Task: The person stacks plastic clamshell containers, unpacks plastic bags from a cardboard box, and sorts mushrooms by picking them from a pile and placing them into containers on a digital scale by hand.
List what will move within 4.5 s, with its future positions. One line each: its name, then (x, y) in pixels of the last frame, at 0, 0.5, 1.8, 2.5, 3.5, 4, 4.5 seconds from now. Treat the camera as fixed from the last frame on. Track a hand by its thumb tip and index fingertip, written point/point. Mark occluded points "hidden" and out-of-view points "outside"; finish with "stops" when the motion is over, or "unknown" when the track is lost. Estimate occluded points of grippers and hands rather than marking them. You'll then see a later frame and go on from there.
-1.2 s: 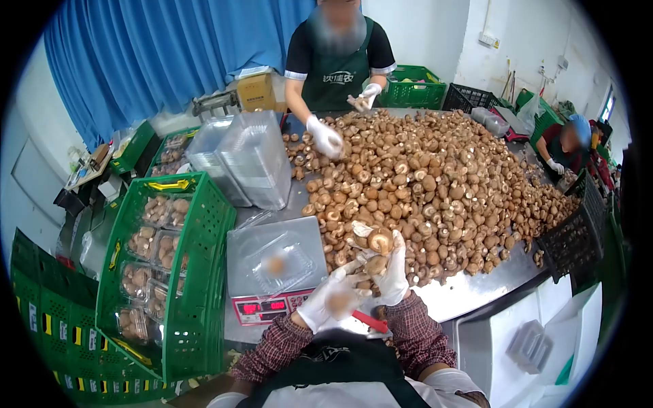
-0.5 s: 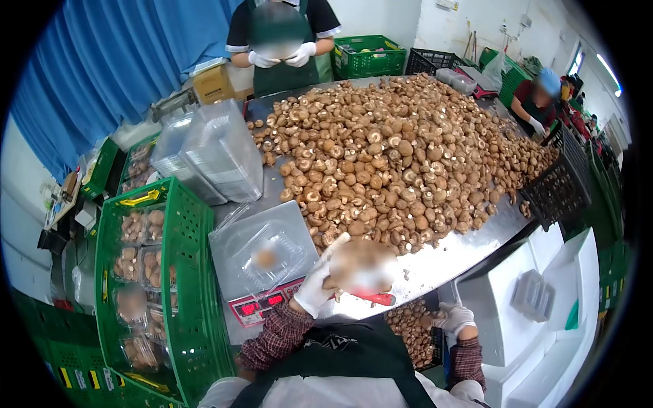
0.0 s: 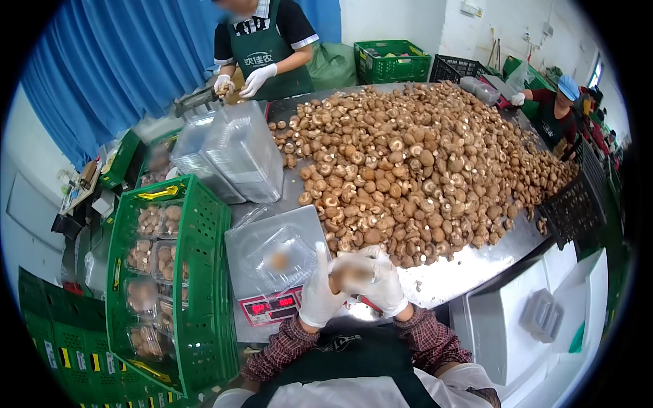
brown shiitake mushroom: (336, 283) (267, 267) (269, 277) stops
round shiitake mushroom: hidden hidden (359, 241) (293, 251) (291, 247) stops
brown shiitake mushroom: hidden hidden (336, 279) (276, 260) stops
small shiitake mushroom with pale stem: hidden hidden (325, 306) hidden (258, 334) (267, 278) hidden
left hand: (354, 285)/(311, 243) (277, 266)/(255, 245) (308, 259)/(328, 251) (252, 261)/(255, 242) (262, 332)/(242, 322) (250, 269)/(270, 261) (277, 260)/(271, 242)
right hand: (345, 280)/(346, 256) (417, 211)/(426, 209) (363, 234)/(332, 231) (297, 266)/(291, 240) (258, 262)/(251, 249) (437, 301)/(431, 308) (376, 237)/(372, 219)

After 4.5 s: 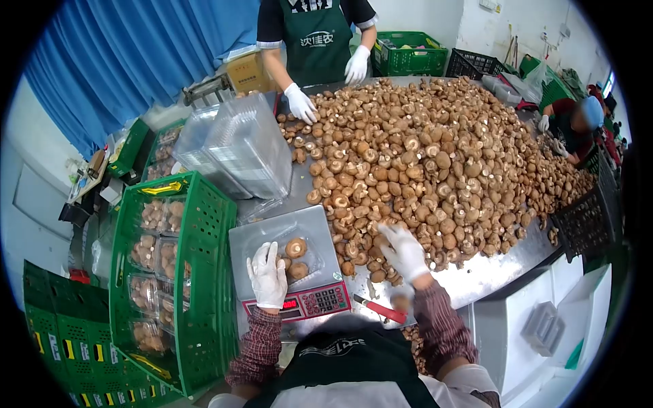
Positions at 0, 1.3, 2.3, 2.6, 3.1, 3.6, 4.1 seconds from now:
brown shiitake mushroom: hidden (342, 279) (362, 293) (367, 297) (390, 279) (363, 279) (333, 277)
shiitake mushroom with pale stem: hidden hidden hidden (406, 194) (408, 242) (369, 258) (342, 254)
tan shiitake mushroom: hidden hidden hidden hidden hidden (413, 212) (377, 227)
left hand: (281, 263)/(275, 244) (327, 253)/(347, 247) (392, 293)/(400, 280) (369, 281)/(379, 284) (396, 255)/(404, 251) (355, 254)/(369, 247) (328, 248)/(346, 239)
right hand: (385, 244)/(383, 225) (367, 261)/(362, 248) (431, 248)/(430, 235) (415, 210)/(400, 197) (425, 242)/(432, 200) (413, 214)/(417, 201) (378, 252)/(374, 231)

